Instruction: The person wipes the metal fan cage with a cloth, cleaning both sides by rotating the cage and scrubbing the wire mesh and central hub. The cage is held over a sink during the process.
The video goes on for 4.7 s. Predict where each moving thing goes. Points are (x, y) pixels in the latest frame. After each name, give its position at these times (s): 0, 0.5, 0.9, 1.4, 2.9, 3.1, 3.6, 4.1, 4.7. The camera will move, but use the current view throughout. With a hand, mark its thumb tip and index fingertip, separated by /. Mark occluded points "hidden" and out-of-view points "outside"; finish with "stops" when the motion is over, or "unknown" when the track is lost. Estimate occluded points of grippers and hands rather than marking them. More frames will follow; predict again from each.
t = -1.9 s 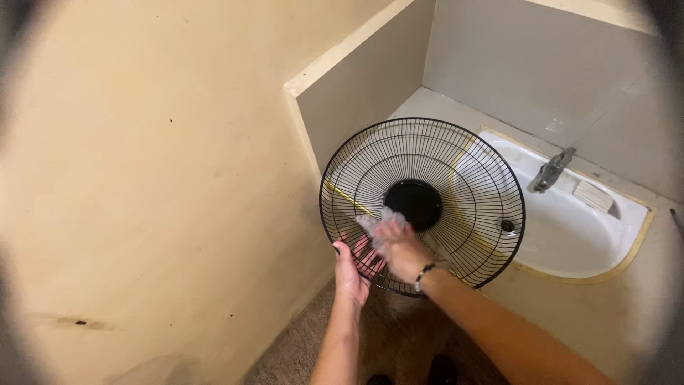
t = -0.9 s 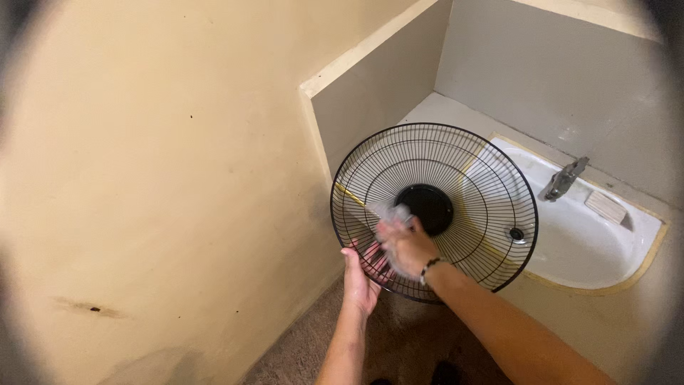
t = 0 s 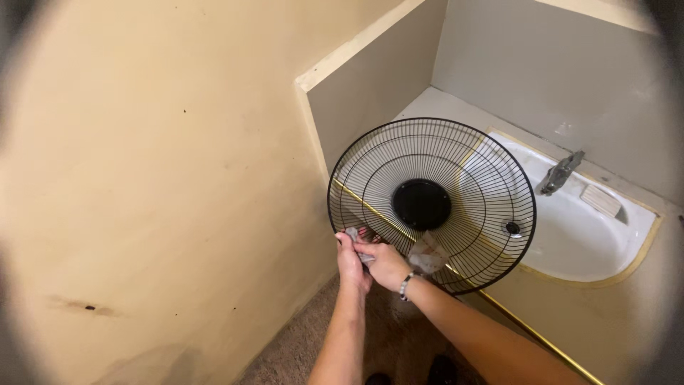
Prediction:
gray cloth: (411, 255) (408, 253) (394, 250) (389, 249) (430, 262) (405, 259) (421, 262) (398, 258) (397, 256)
left hand: (334, 230)/(352, 227) (340, 230)/(354, 230) (338, 223)/(360, 224) (336, 227)/(340, 227) (358, 227)/(366, 231) (373, 247)/(371, 245) (353, 225)/(360, 230) (361, 241)/(372, 244) (376, 245)/(375, 242)
right hand: (361, 257)/(349, 241) (359, 258)/(352, 252) (368, 247)/(354, 248) (367, 266)/(358, 259) (452, 283)/(439, 269) (424, 287)/(414, 280) (445, 286)/(437, 277) (417, 286)/(408, 279) (410, 287)/(409, 284)

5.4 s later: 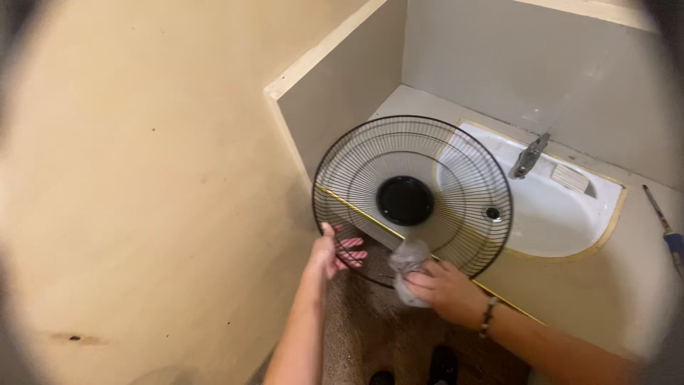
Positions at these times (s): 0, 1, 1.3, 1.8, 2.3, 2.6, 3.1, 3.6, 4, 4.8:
black wire fan cage: (409, 201) (410, 196) (417, 202) (411, 164) (372, 181) (392, 208) (395, 206) (392, 209) (403, 207) (401, 206)
gray cloth: (411, 267) (411, 261) (425, 265) (557, 187) (483, 196) (403, 219) (362, 244) (368, 249) (393, 246) (368, 240)
left hand: (323, 223)/(342, 227) (363, 244)/(340, 238) (396, 287)/(392, 278) (370, 219)/(368, 220) (295, 229)/(317, 228) (313, 258)/(332, 250) (323, 270)/(334, 258) (327, 274)/(338, 264) (332, 263)/(335, 253) (324, 261)/(344, 251)
right hand: (421, 294)/(406, 286) (408, 282)/(406, 281) (430, 284)/(424, 281) (636, 176)/(580, 166) (522, 142)/(475, 146) (395, 177)/(379, 193) (350, 270)/(341, 257) (346, 276)/(333, 263) (367, 221)/(362, 221) (347, 259)/(334, 254)

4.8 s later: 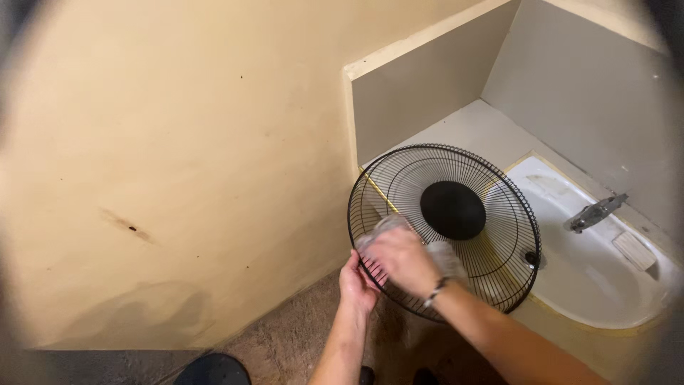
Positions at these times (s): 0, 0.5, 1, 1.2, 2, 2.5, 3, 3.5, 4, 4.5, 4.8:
black wire fan cage: (446, 222) (438, 230) (441, 223) (445, 219) (458, 220) (454, 214) (460, 208) stops
gray cloth: (406, 246) (450, 255) (412, 268) (425, 232) (437, 233) (415, 265) (418, 258) (430, 253) (401, 256) (403, 241) (405, 270)
left hand: (352, 249)/(374, 247) (345, 262)/(362, 261) (355, 253)/(371, 256) (359, 255)/(375, 257) (376, 268)/(392, 271) (356, 243)/(380, 245) (356, 236)/(396, 238) (365, 228)/(384, 231) (359, 235)/(380, 237) (354, 236)/(388, 236) (371, 237)/(390, 244)
right hand: (379, 256)/(367, 248) (439, 219)/(441, 224) (389, 279)/(370, 266) (416, 239)/(411, 224) (426, 237)/(424, 223) (387, 266)/(371, 242) (399, 270)/(383, 243) (417, 213)/(423, 183) (396, 255)/(378, 231) (392, 266)/(377, 238) (403, 259)/(392, 226)

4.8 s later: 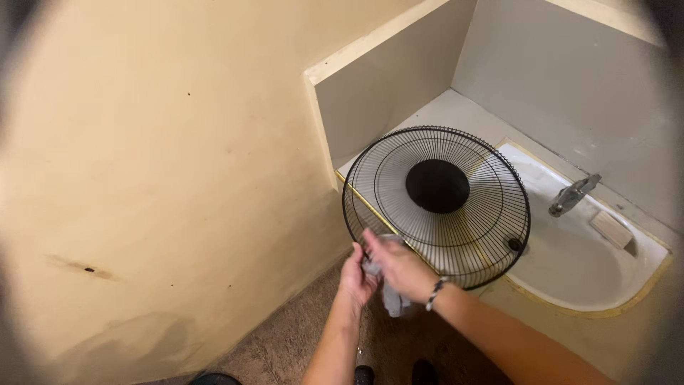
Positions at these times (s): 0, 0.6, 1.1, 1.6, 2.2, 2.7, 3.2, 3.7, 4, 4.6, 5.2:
gray cloth: (389, 273) (382, 253) (387, 246) (386, 273) (380, 249) (383, 237) (374, 247) (414, 220) (385, 249) (399, 232) (387, 249)
left hand: (353, 241)/(374, 246) (363, 250)/(368, 247) (365, 245)/(378, 242) (362, 235)/(375, 240) (366, 246)/(372, 243) (351, 246)/(366, 233) (346, 227)/(359, 231) (357, 252)/(370, 250) (356, 252)/(364, 252) (365, 253)/(370, 249) (354, 257)/(377, 250)
right hand: (386, 262)/(372, 229) (377, 267)/(371, 233) (386, 258)/(378, 229) (387, 249)/(386, 270) (371, 259)/(362, 247) (379, 259)/(372, 240) (397, 253)/(375, 238) (396, 238)/(393, 226) (386, 249)/(378, 244) (397, 233)/(383, 232) (384, 257)/(376, 252)

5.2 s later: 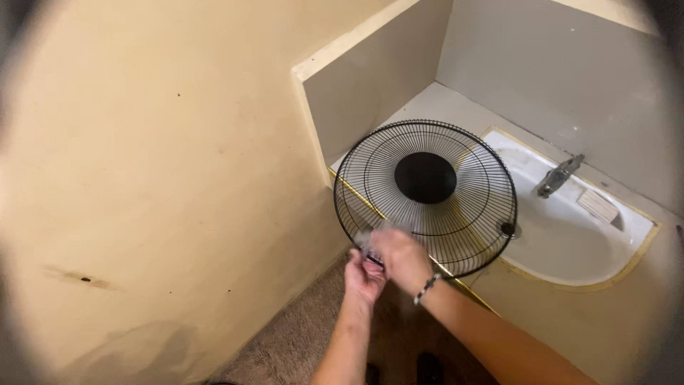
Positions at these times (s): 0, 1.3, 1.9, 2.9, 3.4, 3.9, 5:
gray cloth: (383, 241) (411, 209) (392, 239) (431, 195) (418, 201) (426, 187) (410, 199)
left hand: (351, 253)/(374, 244) (362, 245)/(369, 244) (367, 251)/(379, 245) (376, 240)/(382, 239) (378, 243)/(378, 243) (378, 241)/(382, 243) (359, 231)/(360, 227)
right hand: (381, 249)/(372, 245) (407, 213)/(392, 210) (391, 245)/(382, 234) (407, 207)/(405, 193) (399, 210)/(396, 205) (409, 189)/(404, 185) (405, 203)/(395, 197)

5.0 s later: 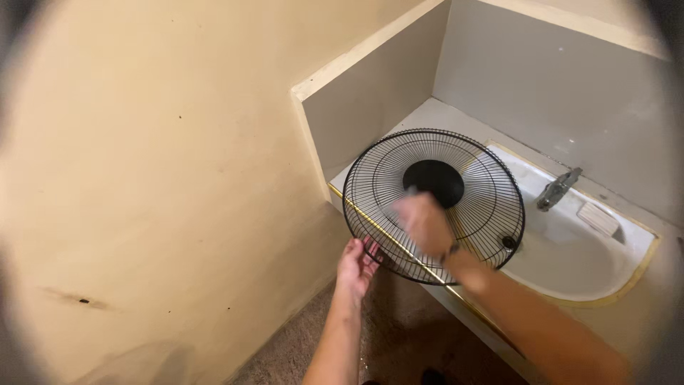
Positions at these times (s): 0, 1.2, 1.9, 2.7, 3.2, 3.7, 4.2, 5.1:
gray cloth: (407, 209) (391, 218) (401, 215) (391, 219) (373, 239) (387, 232) (374, 235) (400, 185)
left hand: (357, 241)/(358, 237) (377, 250)/(372, 245) (369, 258)/(373, 249) (367, 251)/(367, 247) (409, 255)/(396, 223) (431, 228)/(421, 196) (411, 227)/(407, 197) (390, 176)/(399, 166)
right hand: (402, 212)/(392, 207) (389, 225)/(379, 219) (398, 214)/(386, 206) (387, 228)/(383, 221) (417, 212)/(424, 191) (426, 224)/(434, 202) (425, 223)/(430, 199) (417, 216)/(405, 214)

